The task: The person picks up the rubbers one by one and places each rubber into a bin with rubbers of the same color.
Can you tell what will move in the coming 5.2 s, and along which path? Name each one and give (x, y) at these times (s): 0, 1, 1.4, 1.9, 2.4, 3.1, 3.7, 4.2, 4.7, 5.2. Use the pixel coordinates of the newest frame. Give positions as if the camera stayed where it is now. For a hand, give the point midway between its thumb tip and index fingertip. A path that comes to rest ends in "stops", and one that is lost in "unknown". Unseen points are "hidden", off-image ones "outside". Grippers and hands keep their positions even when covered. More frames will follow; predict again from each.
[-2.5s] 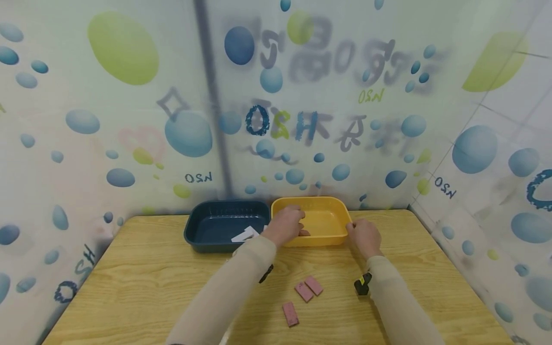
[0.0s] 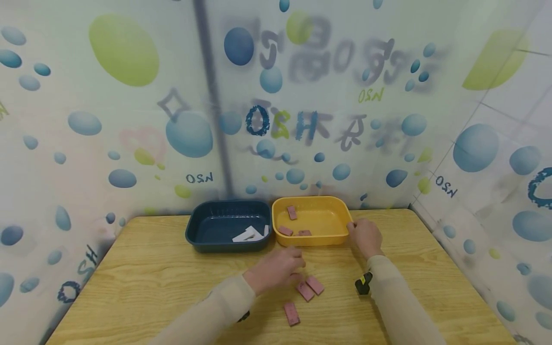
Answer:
pink rubber: (305, 291) (305, 291) (306, 292) (306, 291) (305, 289) (306, 279) (305, 266) (302, 254) (299, 240) (300, 231)
left hand: (298, 274) (296, 287) (295, 288) (296, 288) (295, 285) (293, 275) (294, 265) (293, 255) (289, 242) (289, 233)

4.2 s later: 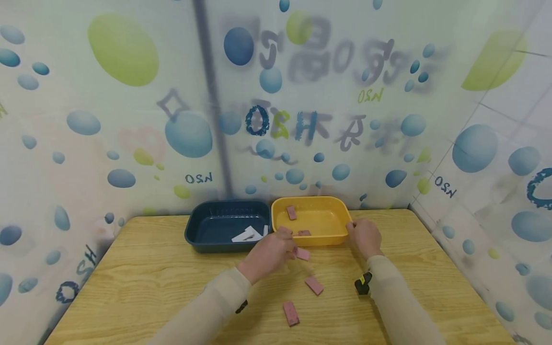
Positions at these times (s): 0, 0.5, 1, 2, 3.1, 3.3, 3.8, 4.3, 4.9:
pink rubber: (301, 254) (299, 240) (299, 231) (295, 223) hidden hidden hidden hidden hidden
left hand: (292, 255) (289, 242) (288, 233) (286, 227) (290, 221) (291, 222) (296, 231) (306, 247) (308, 261)

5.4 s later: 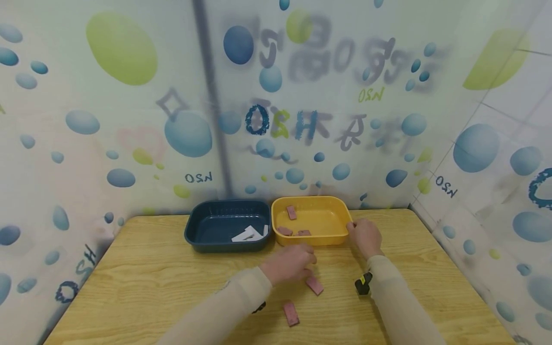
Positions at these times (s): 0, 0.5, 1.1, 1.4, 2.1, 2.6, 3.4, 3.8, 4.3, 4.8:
pink rubber: (314, 285) (314, 285) (315, 286) (315, 285) (314, 284) (317, 275) (314, 253) (309, 241) (305, 233) (300, 227)
left hand: (309, 271) (311, 277) (307, 283) (305, 285) (305, 280) (307, 272) (304, 253) (301, 240) (294, 237) (289, 231)

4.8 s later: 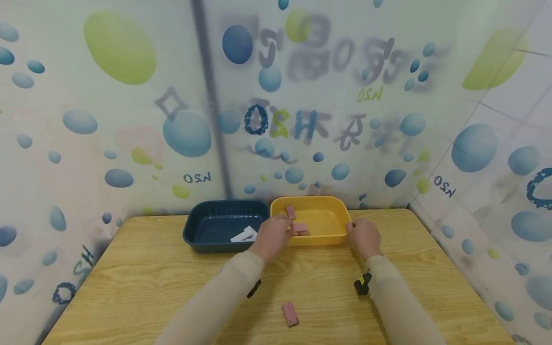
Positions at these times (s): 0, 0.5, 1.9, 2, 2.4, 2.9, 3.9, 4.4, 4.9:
pink rubber: (299, 227) (296, 224) hidden hidden hidden hidden (285, 230) stops
left hand: (289, 231) (285, 228) (284, 225) (284, 226) (288, 232) (289, 252) (286, 285) (283, 296) (277, 304)

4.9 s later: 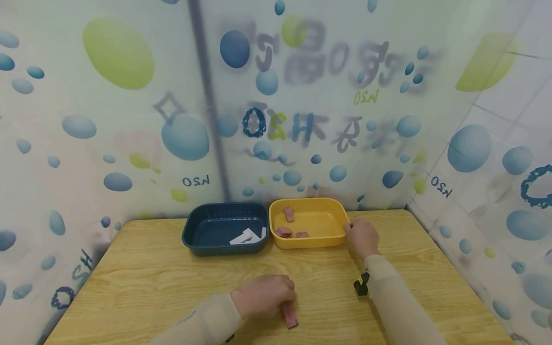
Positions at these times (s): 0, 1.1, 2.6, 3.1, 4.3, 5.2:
pink rubber: (289, 315) (293, 311) (295, 276) (298, 261) (300, 234) (296, 223)
left hand: (276, 306) (282, 306) (286, 278) (288, 263) (289, 239) (289, 225)

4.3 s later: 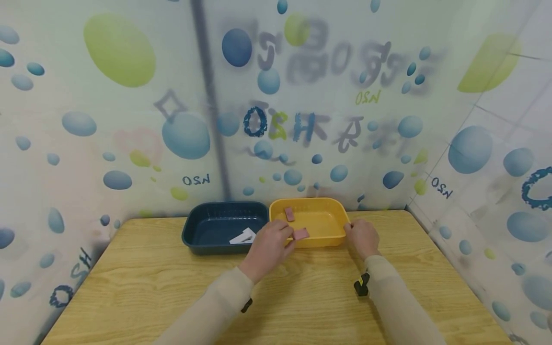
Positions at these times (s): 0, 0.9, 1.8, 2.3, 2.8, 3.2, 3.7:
pink rubber: (300, 234) (297, 223) (294, 224) (292, 226) (291, 231) stops
left hand: (289, 239) (289, 225) (289, 222) (287, 227) (286, 230) (281, 229) (271, 230)

